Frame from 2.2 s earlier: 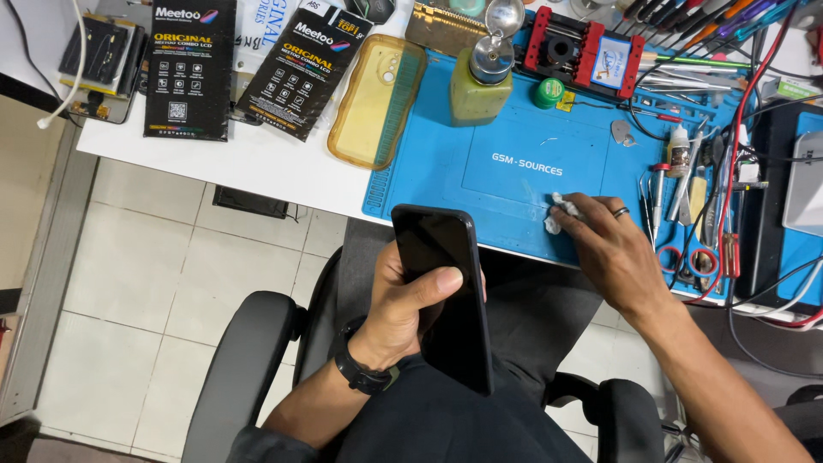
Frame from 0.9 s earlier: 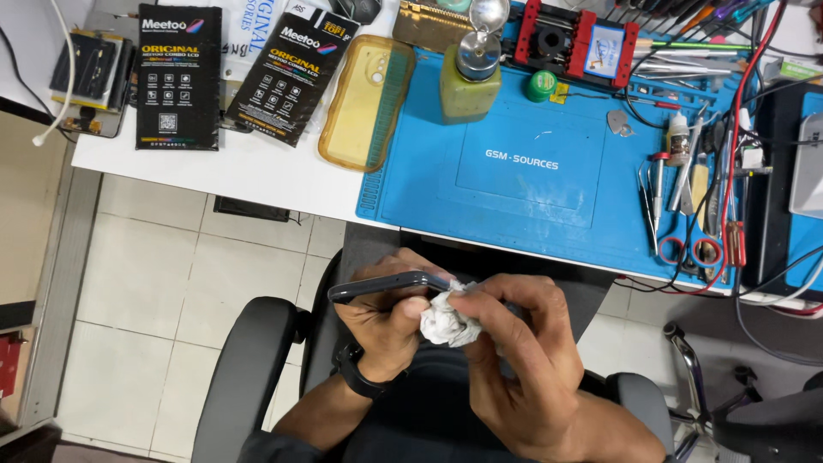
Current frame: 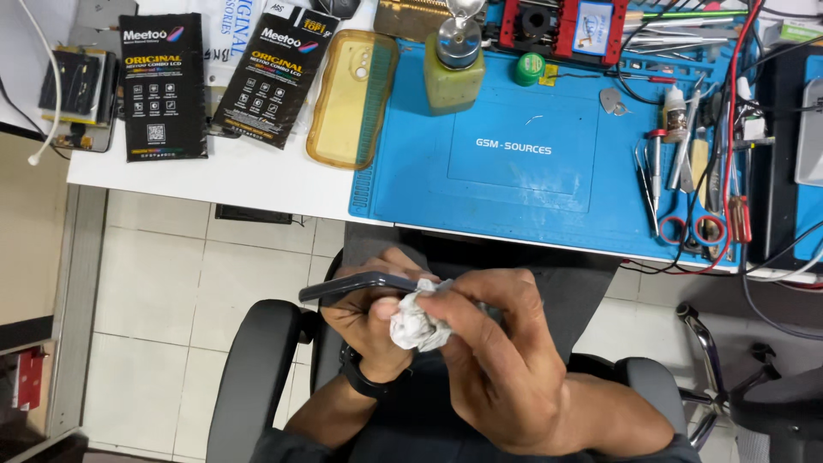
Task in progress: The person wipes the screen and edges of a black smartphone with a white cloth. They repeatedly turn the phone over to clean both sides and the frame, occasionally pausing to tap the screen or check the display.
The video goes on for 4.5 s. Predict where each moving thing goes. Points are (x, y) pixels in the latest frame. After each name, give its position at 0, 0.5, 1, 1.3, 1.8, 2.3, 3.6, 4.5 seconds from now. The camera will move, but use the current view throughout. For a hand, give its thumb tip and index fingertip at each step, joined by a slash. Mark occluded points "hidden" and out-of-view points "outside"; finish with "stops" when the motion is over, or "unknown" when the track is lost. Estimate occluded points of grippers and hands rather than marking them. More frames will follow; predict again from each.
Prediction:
black smartphone: (360, 289) (384, 279) (440, 307) (439, 292) (434, 288) (454, 375) (445, 382) (458, 407)
crumpled white cloth: (418, 322) (429, 312) (500, 164) (518, 198) (469, 269) (498, 338) (422, 345) (551, 376)
left hand: (396, 314)/(411, 296) (419, 292)/(428, 285) (435, 268)/(448, 290) (447, 255)/(439, 271) (468, 297)/(448, 274) (478, 361)/(475, 344) (488, 382)/(488, 385) (475, 391)/(456, 391)
right hand: (455, 334)/(432, 303) (467, 317)/(446, 293) (514, 160)/(496, 152) (525, 220)/(512, 204) (484, 283)/(487, 262) (516, 365)/(502, 338) (444, 368)/(420, 344) (565, 394)/(542, 379)

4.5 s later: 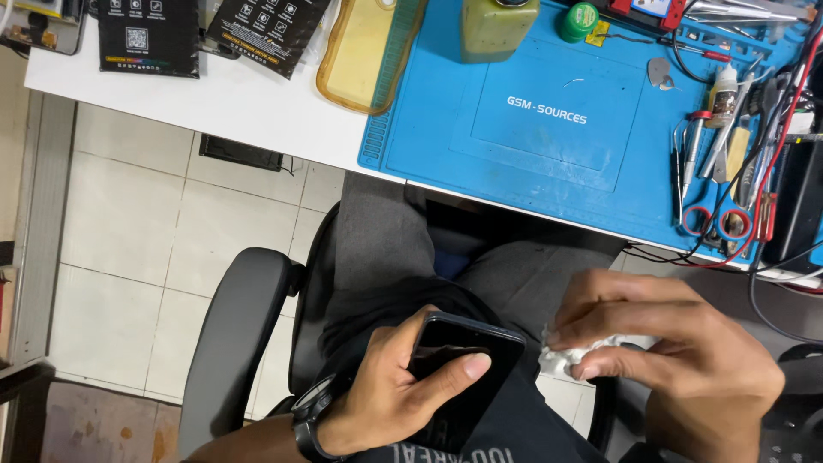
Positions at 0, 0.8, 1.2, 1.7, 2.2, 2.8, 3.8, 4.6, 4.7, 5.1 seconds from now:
black smartphone: (463, 379) (465, 371) (465, 363) (426, 298) (419, 261) (398, 252) (370, 243) (355, 215) (354, 214) (384, 232)
crumpled white cloth: (572, 356) (453, 325) (516, 329) (463, 278) (477, 298) (463, 284) (465, 282) (505, 294) (546, 278) (471, 270)
left hand: (484, 365)/(462, 362) (498, 371)/(486, 340) (499, 357)/(490, 326) (436, 273)/(428, 257) (442, 276)/(426, 265) (436, 273)/(407, 238) (364, 237)/(355, 220) (317, 191)/(308, 159) (322, 197)/(315, 168) (378, 219)/(369, 200)
right hand: (589, 377)/(559, 358) (473, 351)/(449, 318) (536, 355)/(514, 317) (479, 313)/(480, 269) (488, 331)/(494, 290) (477, 314)/(477, 284) (487, 312)/(474, 287) (507, 325)/(503, 290) (549, 306)/(551, 267) (482, 303)/(496, 278)

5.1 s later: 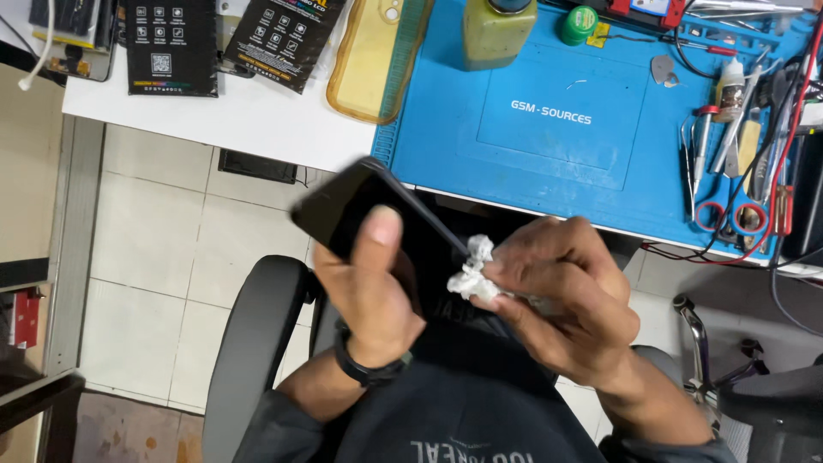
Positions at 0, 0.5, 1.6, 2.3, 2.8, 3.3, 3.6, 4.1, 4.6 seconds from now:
black smartphone: (392, 238) (403, 250) (382, 245) (456, 300) (384, 261) (368, 286) (367, 280) (372, 222) (405, 218)
crumpled white cloth: (476, 273) (508, 303) (458, 285) (644, 108) (461, 299) (452, 305) (442, 311) (475, 247) (540, 257)
left hand: (386, 226)/(377, 208) (420, 262)/(414, 232) (398, 251)/(417, 231) (448, 273)/(445, 267) (387, 254)/(408, 247) (385, 298)/(405, 300) (389, 299)/(378, 283) (286, 198)/(373, 160) (305, 179)/(398, 123)
right hand: (487, 305)/(500, 280) (522, 337)/(541, 316) (480, 299)/(469, 277) (600, 173)/(638, 93) (480, 330)/(469, 310) (466, 315)/(464, 296) (455, 324)/(456, 291) (473, 261)/(470, 225) (551, 260)/(552, 244)

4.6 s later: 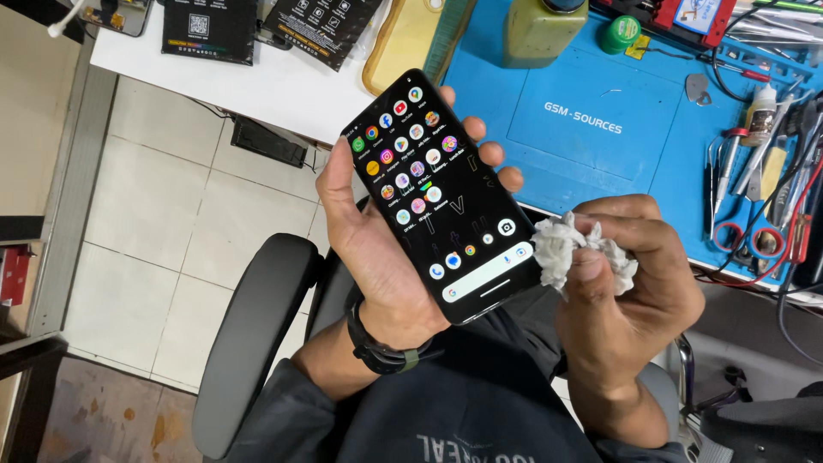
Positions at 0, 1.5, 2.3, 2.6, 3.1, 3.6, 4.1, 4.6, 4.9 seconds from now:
black smartphone: (441, 199) (428, 190) (434, 177) (431, 163) (470, 196) (393, 184) (423, 186) stops
crumpled white cloth: (574, 252) (541, 294) (493, 268) (481, 307) (488, 253) (497, 290) (497, 281) (507, 302) (501, 295)
left hand: (344, 150)/(446, 101) (405, 160)/(446, 114) (391, 128)/(452, 63) (401, 136)/(444, 62) (452, 194)/(463, 125) (350, 164)/(363, 84) (397, 194)/(394, 94) (392, 190)/(385, 91) (399, 211)/(376, 91)
right hand: (589, 255)/(585, 240) (528, 304)/(562, 290) (510, 327)/(495, 252) (467, 335)/(497, 279) (471, 271)/(499, 224) (488, 311)/(505, 266) (476, 294)/(497, 248) (487, 314)/(496, 280) (486, 307)/(494, 269)

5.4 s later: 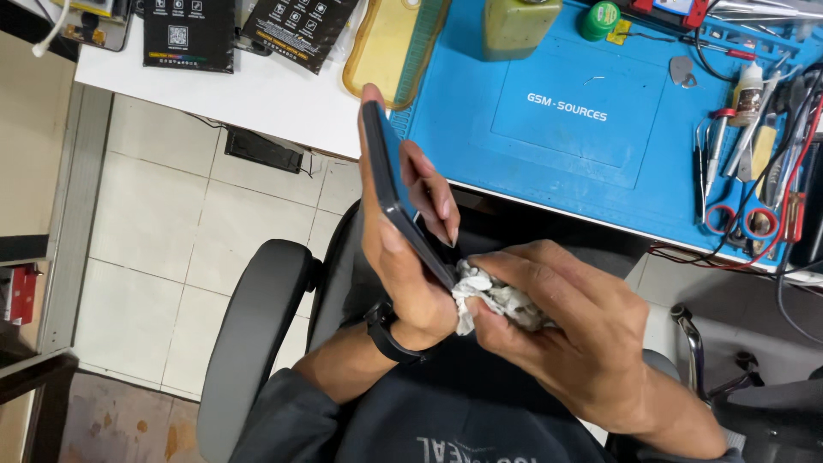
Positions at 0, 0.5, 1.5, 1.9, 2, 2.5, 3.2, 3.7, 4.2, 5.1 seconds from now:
black smartphone: (405, 199) (375, 197) (391, 222) (398, 224) (377, 222) (370, 189) (465, 194) (503, 260) (502, 250) (491, 242)
crumpled white cloth: (486, 298) (498, 305) (486, 314) (484, 316) (480, 312) (530, 285) (463, 194) (555, 187) (521, 195) (478, 183)
left hand: (381, 240)/(363, 108) (332, 194)/(325, 100) (376, 277)/(328, 125) (383, 281)/(327, 134) (357, 268)/(309, 131) (317, 188)/(331, 98) (431, 143)/(464, 100) (488, 210)/(526, 215) (481, 207)/(528, 199) (444, 180)/(550, 203)
right hand: (472, 314)/(483, 271) (483, 321)/(485, 294) (471, 324)/(481, 285) (469, 320)/(487, 283) (470, 318)/(487, 287) (531, 306)/(526, 265) (473, 287)/(454, 224) (587, 235)/(546, 198) (543, 261)/(502, 224) (510, 293)/(454, 262)

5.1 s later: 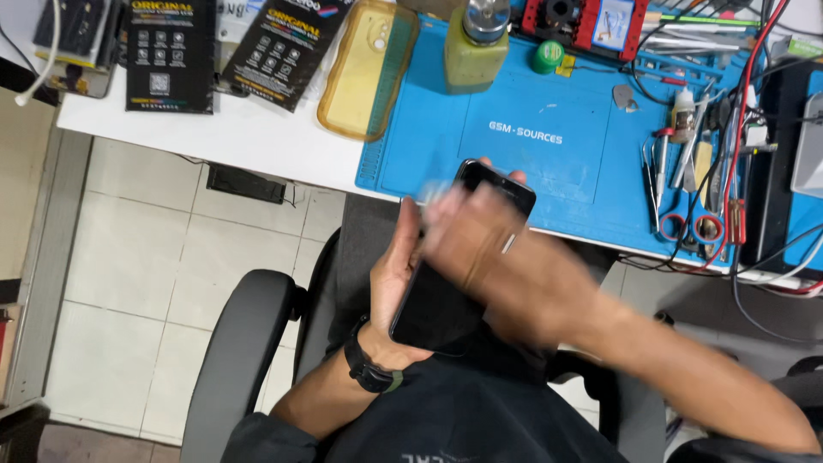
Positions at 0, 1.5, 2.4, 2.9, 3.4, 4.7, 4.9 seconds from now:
black smartphone: (460, 260) (424, 239) (406, 219) (423, 211) (425, 214) (488, 294) (486, 293)
crumpled white cloth: (440, 206) (398, 311) (421, 222) (367, 305) (549, 308) (594, 259) (624, 269)
left hand: (413, 205)/(511, 220) (380, 240)/(427, 244) (359, 207)/(416, 157) (380, 189)/(452, 166) (365, 189)/(434, 151) (426, 289)/(501, 275) (423, 289)/(462, 301)
right hand: (478, 306)/(423, 280) (454, 355)/(416, 322) (477, 313)/(425, 287) (413, 386)/(368, 358) (583, 309)/(549, 270) (589, 274)/(601, 247) (603, 288)/(643, 261)

